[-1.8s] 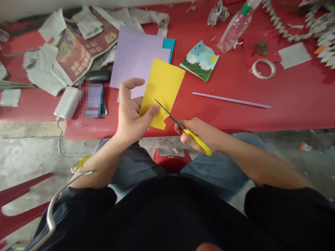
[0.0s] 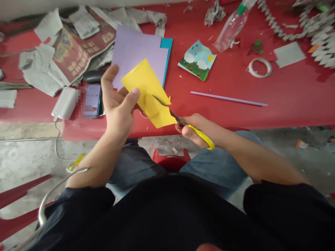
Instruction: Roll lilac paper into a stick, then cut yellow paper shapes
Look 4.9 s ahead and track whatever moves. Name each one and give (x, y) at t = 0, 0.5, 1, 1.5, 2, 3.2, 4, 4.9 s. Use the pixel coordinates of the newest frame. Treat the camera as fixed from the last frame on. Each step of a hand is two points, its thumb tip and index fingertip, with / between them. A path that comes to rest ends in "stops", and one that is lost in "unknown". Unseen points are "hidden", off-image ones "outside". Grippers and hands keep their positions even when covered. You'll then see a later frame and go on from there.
yellow paper sheet: (149, 93) (150, 98) (153, 98) (159, 101) (161, 100) (163, 112) (140, 103) (140, 103)
yellow-handled scissors: (183, 123) (185, 121) (187, 121) (189, 121) (191, 120) (184, 126) (193, 124) (212, 92)
small round yellow paper cutout: hidden hidden hidden hidden hidden hidden (166, 107) (179, 108)
left hand: (139, 95)/(117, 69) (144, 95)/(130, 75) (146, 96)/(127, 71) (152, 101)/(133, 77) (155, 103)/(135, 84) (156, 110)/(144, 101) unknown
right hand: (179, 130)/(184, 135) (178, 129)/(184, 135) (181, 126)/(187, 132) (185, 126)/(188, 131) (185, 118)/(182, 129) (178, 122)/(179, 137) (190, 119)/(188, 135) (181, 103)/(195, 97)

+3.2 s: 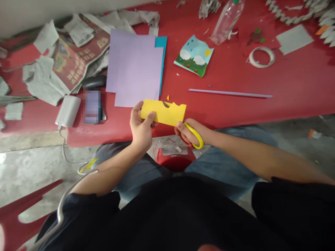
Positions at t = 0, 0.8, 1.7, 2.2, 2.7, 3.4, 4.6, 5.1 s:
yellow paper sheet: (163, 113) (139, 105) stops
yellow-handled scissors: (185, 125) (193, 123) (211, 89) (209, 87) (189, 109) (177, 124) (174, 125) (174, 125)
small round yellow paper cutout: hidden (165, 107) (177, 108) (174, 110) (155, 100) (161, 107) (156, 109) (156, 108)
right hand: (177, 122)/(180, 138) (190, 118)/(189, 135) (179, 103)/(193, 96) (180, 101)/(191, 93) (181, 121)/(176, 115) (173, 138)/(169, 130) (165, 136)/(168, 131) (165, 139)/(169, 131)

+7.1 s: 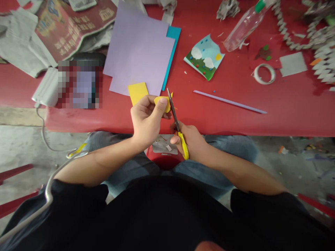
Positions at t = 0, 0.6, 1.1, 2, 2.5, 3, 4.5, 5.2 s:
yellow-handled scissors: (177, 126) (185, 122) (184, 125) (185, 127) stops
small round yellow paper cutout: (162, 104) (170, 102) (173, 108) (171, 108) (167, 102) (165, 97) (168, 101) (166, 102)
left hand: (167, 97)/(163, 106) (175, 99)/(171, 106) (179, 105)/(174, 111) (178, 104)/(170, 111) (175, 97)/(165, 106) (173, 94)/(163, 97) (176, 102)/(167, 109) (173, 103)/(164, 111)
right hand: (166, 137)/(172, 134) (172, 135)/(175, 125) (172, 139)/(175, 130) (178, 139)/(178, 135) (171, 138)/(179, 136) (171, 136)/(180, 135) (172, 142)/(179, 137) (172, 141)/(178, 137)

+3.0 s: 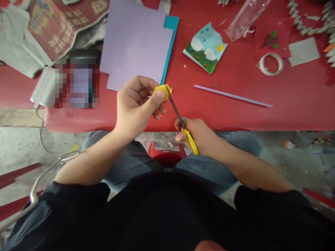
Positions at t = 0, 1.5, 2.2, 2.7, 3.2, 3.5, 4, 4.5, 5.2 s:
left hand: (169, 89)/(159, 93) (173, 98)/(164, 106) (170, 99)/(161, 108) (163, 91)/(153, 102) (167, 90)/(160, 101) (170, 95)/(161, 105) (171, 100)/(161, 109) (163, 95)/(154, 109) (165, 96)/(159, 106)
right hand: (170, 134)/(180, 132) (171, 141)/(179, 134) (171, 139)/(178, 134) (169, 138)/(180, 136) (169, 138)/(179, 136) (169, 144)/(178, 137) (172, 141)/(178, 136) (169, 143)/(180, 138) (168, 144)/(178, 136)

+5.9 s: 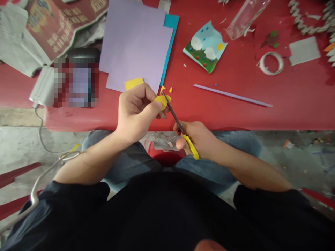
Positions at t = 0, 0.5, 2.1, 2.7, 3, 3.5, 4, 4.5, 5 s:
yellow-handled scissors: (182, 130) (181, 131) (191, 115) (179, 124) stops
small round yellow paper cutout: (161, 102) (155, 98) (165, 95) (171, 106) stops
left hand: (166, 101)/(157, 109) (159, 91)/(151, 103) (168, 96)/(163, 101) (181, 105)/(173, 115) (179, 105)/(171, 113) (178, 103)/(169, 112) (180, 105)/(170, 113) (180, 105)/(171, 114) (179, 107)/(170, 114)
right hand: (169, 143)/(180, 138) (169, 145)/(180, 139) (179, 132)/(176, 122) (168, 142)/(171, 129) (169, 143)/(170, 129) (165, 141)/(170, 129) (168, 137)/(173, 133) (172, 138)/(173, 133) (167, 137)/(174, 135)

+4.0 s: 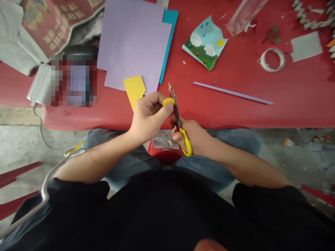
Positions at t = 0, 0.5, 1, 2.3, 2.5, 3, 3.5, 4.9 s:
yellow-handled scissors: (178, 123) (179, 123) (179, 122) (180, 124) (180, 124) (180, 125) (180, 125) (190, 98)
small round yellow paper cutout: (168, 102) (169, 103) (168, 103) (167, 104) (167, 104) (167, 105) (167, 105) (163, 95)
left hand: (179, 102)/(169, 110) (178, 103)/(170, 111) (178, 104)/(169, 112) (173, 106)/(169, 112) (172, 107)/(168, 113) (172, 108)/(169, 114) (173, 108)/(168, 114) (164, 94)/(165, 102)
right hand: (167, 134)/(172, 131) (170, 135)/(172, 131) (166, 135)/(173, 133) (167, 141)/(174, 133) (168, 140)/(174, 133) (172, 139)/(174, 133) (173, 138)/(175, 133) (192, 105)/(196, 98)

